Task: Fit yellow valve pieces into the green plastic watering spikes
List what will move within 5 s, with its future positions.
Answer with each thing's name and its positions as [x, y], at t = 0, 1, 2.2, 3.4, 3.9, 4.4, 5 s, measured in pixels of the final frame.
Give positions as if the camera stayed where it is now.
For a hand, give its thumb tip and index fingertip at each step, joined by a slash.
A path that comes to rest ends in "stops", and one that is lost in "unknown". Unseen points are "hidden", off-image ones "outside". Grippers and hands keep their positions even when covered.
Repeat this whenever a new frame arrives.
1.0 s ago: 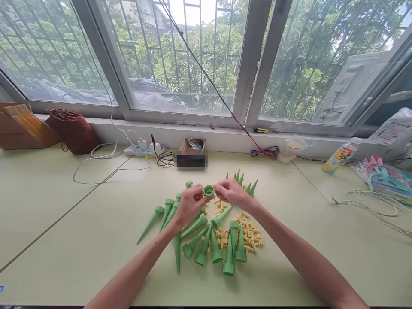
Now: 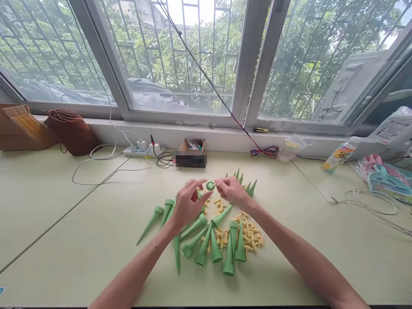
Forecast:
green plastic watering spike: [210, 185] [208, 195] [211, 197] [207, 188] [208, 189] [203, 184] [203, 185]
left hand: [210, 192]/[209, 183] [210, 188]/[202, 202] [209, 189]/[207, 184] [209, 187]/[208, 198] [208, 188]/[206, 200] [210, 191]/[209, 182] [211, 192]/[209, 184]
right hand: [214, 180]/[223, 192] [210, 192]/[218, 200] [212, 185]/[217, 197] [212, 188]/[222, 199] [211, 190]/[220, 198] [213, 189]/[213, 191] [212, 191]/[212, 198]

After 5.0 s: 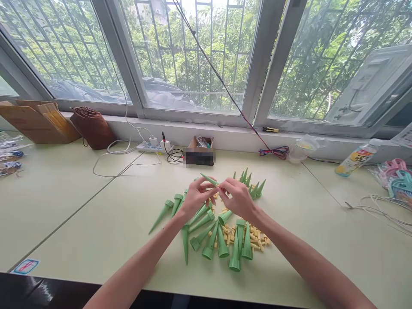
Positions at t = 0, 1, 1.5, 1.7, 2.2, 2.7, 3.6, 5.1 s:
left hand: [219, 188]/[218, 181] [220, 189]/[218, 179] [220, 188]/[218, 179] [219, 188]/[217, 181] [219, 187]/[217, 180] [218, 185]/[217, 178] [215, 181]/[215, 179] [214, 182]/[218, 177]
right hand: [220, 188]/[220, 194] [220, 187]/[220, 195] [221, 187]/[221, 195] [221, 188]/[221, 195] [219, 188]/[219, 193] [218, 188]/[217, 186] [219, 185]/[218, 182] [214, 193]/[215, 190]

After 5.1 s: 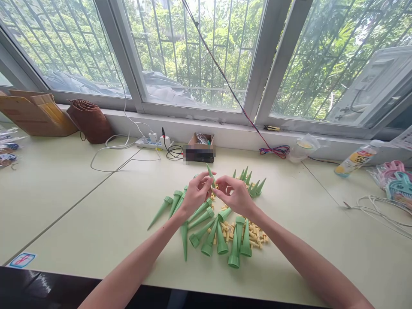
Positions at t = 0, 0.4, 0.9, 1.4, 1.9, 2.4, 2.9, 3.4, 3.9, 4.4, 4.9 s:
green plastic watering spike: [211, 177] [212, 177] [212, 178] [213, 178] [209, 175] [214, 182] [213, 181] [213, 184] [215, 186] [214, 181] [219, 185]
small yellow valve screw: hidden hidden hidden hidden hidden hidden [226, 203] [227, 195] [228, 196] [232, 192] [236, 191]
left hand: [215, 179]/[218, 174] [216, 180]/[219, 176] [216, 180]/[219, 176] [216, 180]/[220, 176] [214, 175]/[215, 173] [219, 181]/[216, 178] [216, 178]/[217, 178] [218, 181]/[213, 185] [219, 182]/[214, 187] [222, 184]/[221, 181] [221, 181]/[226, 180]
right hand: [214, 190]/[215, 187] [215, 191]/[215, 189] [215, 191]/[215, 189] [214, 192]/[214, 189] [227, 179]/[226, 176] [231, 201]/[226, 202] [228, 204]/[227, 207] [231, 197]/[229, 199] [232, 197]/[229, 199] [235, 195]/[229, 192] [238, 194]/[235, 192]

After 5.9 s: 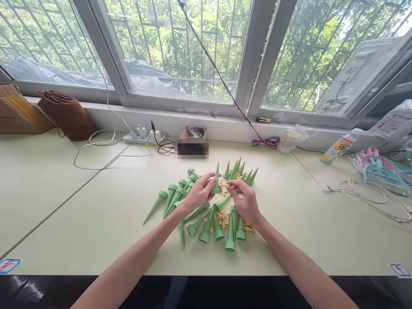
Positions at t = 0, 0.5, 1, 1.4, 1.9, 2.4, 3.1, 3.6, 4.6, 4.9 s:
left hand: [220, 178]/[224, 177] [226, 189]/[224, 179] [225, 189]/[224, 185] stops
right hand: [229, 188]/[226, 186] [229, 187]/[226, 185] [229, 187]/[226, 185] [228, 187]/[226, 187] [230, 185]/[228, 192] [227, 188]/[225, 192] [226, 189]/[226, 188] [226, 189]/[226, 189] [227, 189]/[226, 189] [229, 187]/[228, 196]

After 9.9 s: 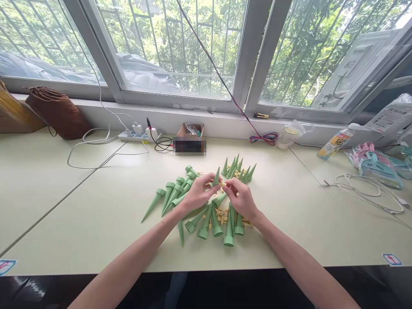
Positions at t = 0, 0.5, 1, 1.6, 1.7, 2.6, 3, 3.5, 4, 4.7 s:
left hand: [223, 185]/[223, 184] [221, 184]/[222, 184] [222, 191]/[225, 187] [225, 193]/[225, 184] [223, 187]/[224, 182] [209, 174]/[212, 175] [207, 172]/[209, 171] stops
right hand: [224, 187]/[222, 188] [227, 183]/[226, 184] [228, 185]/[226, 185] [231, 184]/[228, 185] [231, 184]/[229, 185] [221, 170]/[221, 174] [218, 169]/[217, 170] [220, 170]/[219, 172] [221, 169]/[222, 174] [223, 168]/[222, 166]

